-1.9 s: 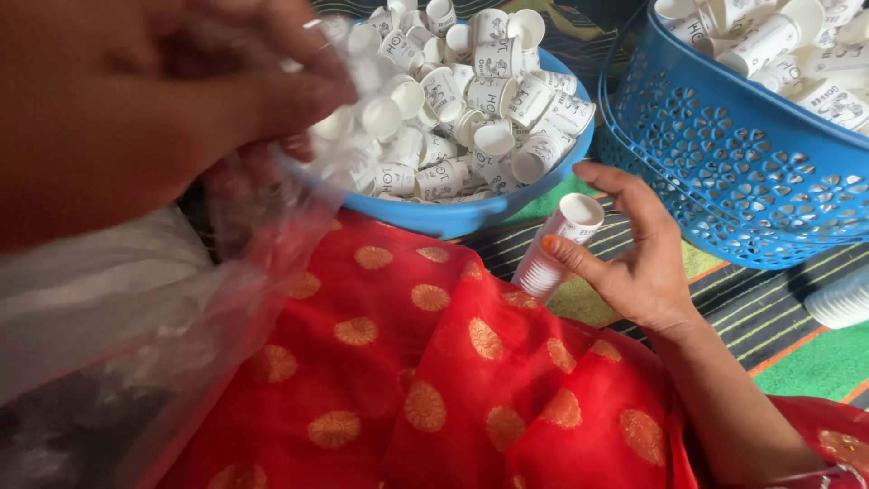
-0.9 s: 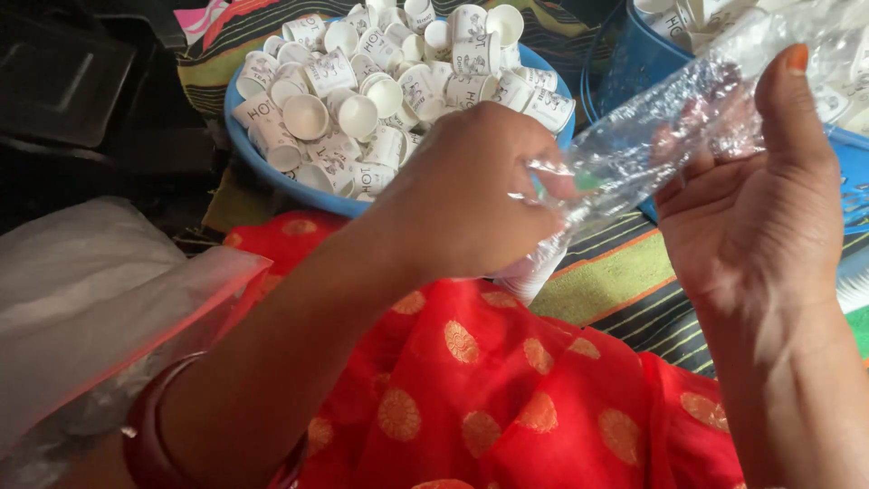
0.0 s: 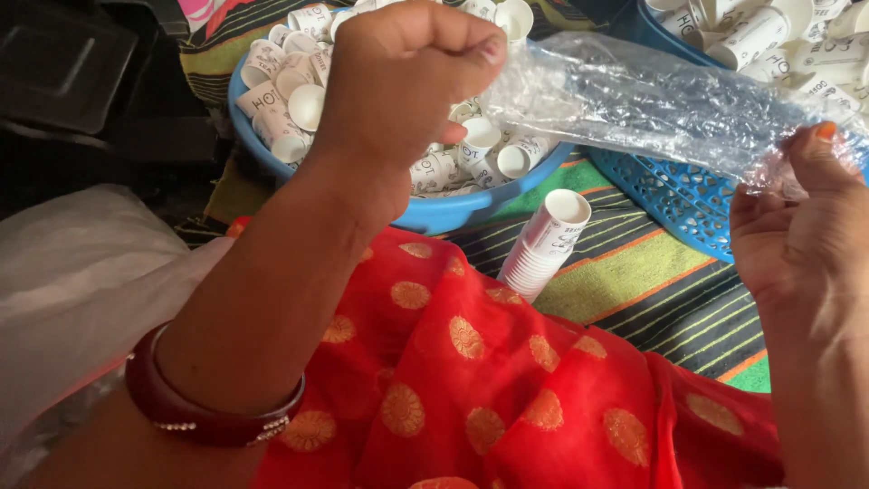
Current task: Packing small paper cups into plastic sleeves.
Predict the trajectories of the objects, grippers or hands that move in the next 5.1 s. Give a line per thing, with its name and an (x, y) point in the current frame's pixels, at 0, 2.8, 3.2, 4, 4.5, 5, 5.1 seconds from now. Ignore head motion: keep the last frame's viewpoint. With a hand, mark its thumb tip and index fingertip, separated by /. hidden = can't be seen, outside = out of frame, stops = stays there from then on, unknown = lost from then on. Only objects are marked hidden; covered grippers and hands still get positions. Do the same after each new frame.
clear plastic sleeve: (652, 106) (649, 207) (650, 173) (700, 143) (688, 43) (684, 73) (692, 76)
right hand: (813, 130)/(809, 133) (711, 261)/(687, 142) (626, 246)/(581, 243) unknown

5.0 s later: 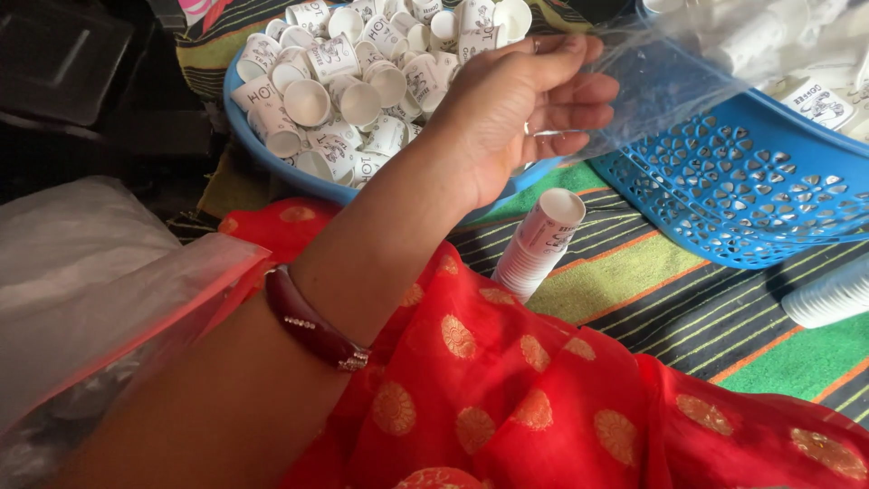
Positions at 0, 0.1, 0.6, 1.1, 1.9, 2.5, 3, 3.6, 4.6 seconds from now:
clear plastic sleeve: (693, 68) (700, 71) (726, 67) (730, 66) (640, 113) (623, 111) (660, 136) (623, 147) (604, 160)
left hand: (581, 46)/(596, 54) (579, 54)/(600, 61) (598, 92)/(622, 93) (602, 94)/(626, 97) (540, 177)/(533, 192) (517, 219)/(504, 203) (510, 254)/(501, 249) (484, 296)/(484, 284) (548, 268)/(518, 233)

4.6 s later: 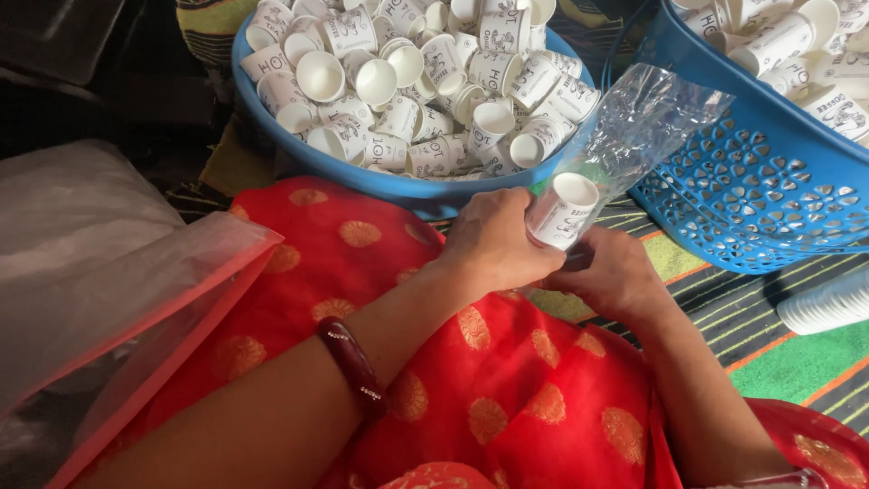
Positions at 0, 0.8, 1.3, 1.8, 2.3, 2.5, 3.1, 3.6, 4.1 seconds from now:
stack of white paper cups: (558, 221) (557, 226) (551, 217) (555, 229) (574, 204) (567, 194) (538, 157) (578, 250) (672, 277)
clear plastic sleeve: (618, 149) (577, 196) (574, 202) (569, 223) (583, 194) (579, 183) (545, 132) (568, 259) (683, 264)
left hand: (554, 255)/(526, 218) (531, 287)/(511, 245) (570, 254)/(537, 213) (529, 293)/(515, 254) (550, 284)/(538, 235) (560, 272)/(550, 221) (563, 258)/(561, 215) (570, 222)/(576, 148) (602, 250)/(584, 183)
right hand: (544, 285)/(552, 257) (529, 302)/(538, 264) (534, 280)/(539, 243) (521, 301)/(525, 268) (525, 303)/(519, 278) (530, 294)/(527, 264) (532, 264)/(544, 214) (652, 212)/(653, 173) (749, 218)/(718, 188)

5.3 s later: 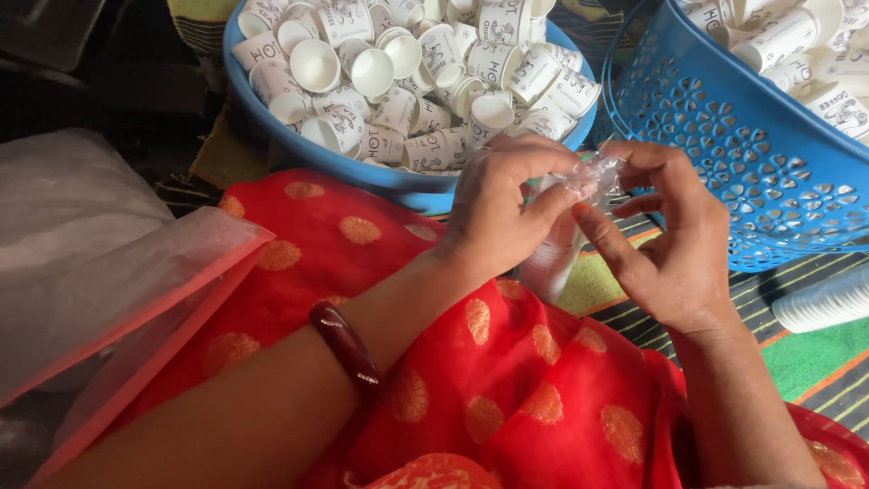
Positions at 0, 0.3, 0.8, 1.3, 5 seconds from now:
clear plastic sleeve: (568, 220) (561, 227) (554, 235) (558, 235) hidden
left hand: (585, 186)/(581, 171) (575, 186)/(567, 151) (572, 216)/(570, 191) (571, 252)/(570, 205) (589, 303)/(582, 273)
right hand: (580, 216)/(613, 157) (598, 187)/(616, 167) (598, 191)/(610, 183) (577, 207)/(585, 201) unknown

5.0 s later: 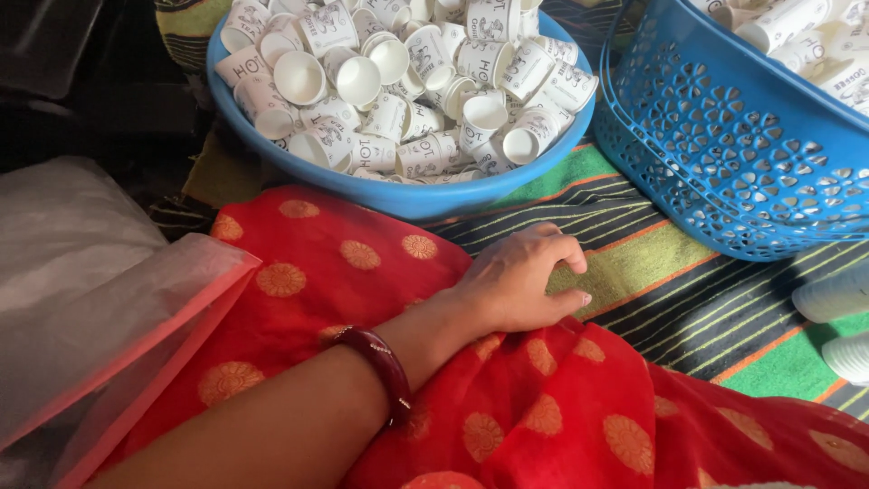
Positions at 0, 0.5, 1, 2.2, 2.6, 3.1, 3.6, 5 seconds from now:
small printed paper cup: (482, 118) (482, 118) (482, 118) (482, 118) (482, 118) (482, 118) (482, 114) (582, 201)
left hand: (584, 299)/(575, 269) (581, 297)/(573, 270) (582, 296)/(571, 271) (570, 297)/(561, 273) (564, 296)/(559, 271) (567, 297)/(560, 276) (480, 143)/(469, 126) (597, 222)/(553, 216)

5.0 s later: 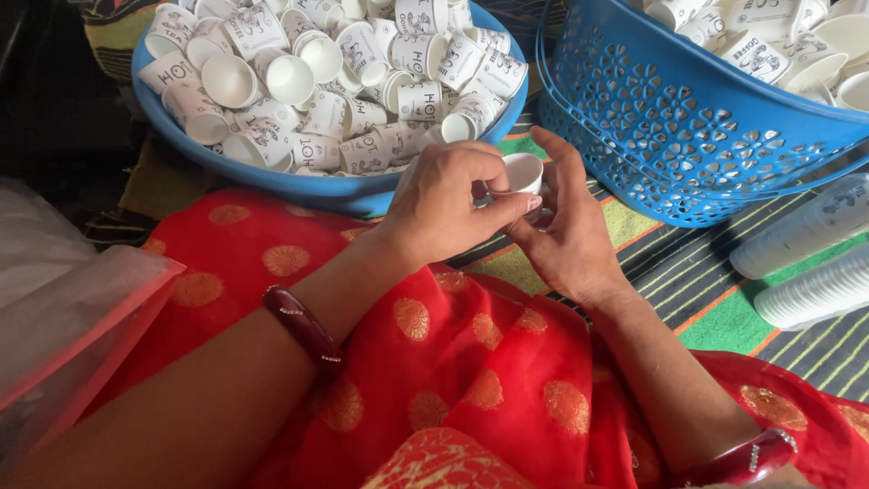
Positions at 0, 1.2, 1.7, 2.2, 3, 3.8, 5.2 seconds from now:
small printed paper cup: (519, 182) (505, 207) (506, 211) (505, 210) (566, 187) (558, 197) (539, 216)
small printed paper cup: (367, 152) (374, 125) (385, 100) (450, 100) (510, 165) (530, 173) (524, 199)
left hand: (532, 201)/(491, 198) (394, 159)/(366, 109) (399, 107)/(371, 79) (463, 113)/(429, 77) (520, 181)/(521, 137) (540, 183)/(527, 135) (331, 151)/(298, 99)
right hand: (497, 219)/(537, 137) (481, 230)/(509, 172) (481, 229)/(511, 177) (481, 232)/(512, 184) (588, 163)/(561, 166) (593, 154)/(530, 159) (555, 165)/(517, 186)

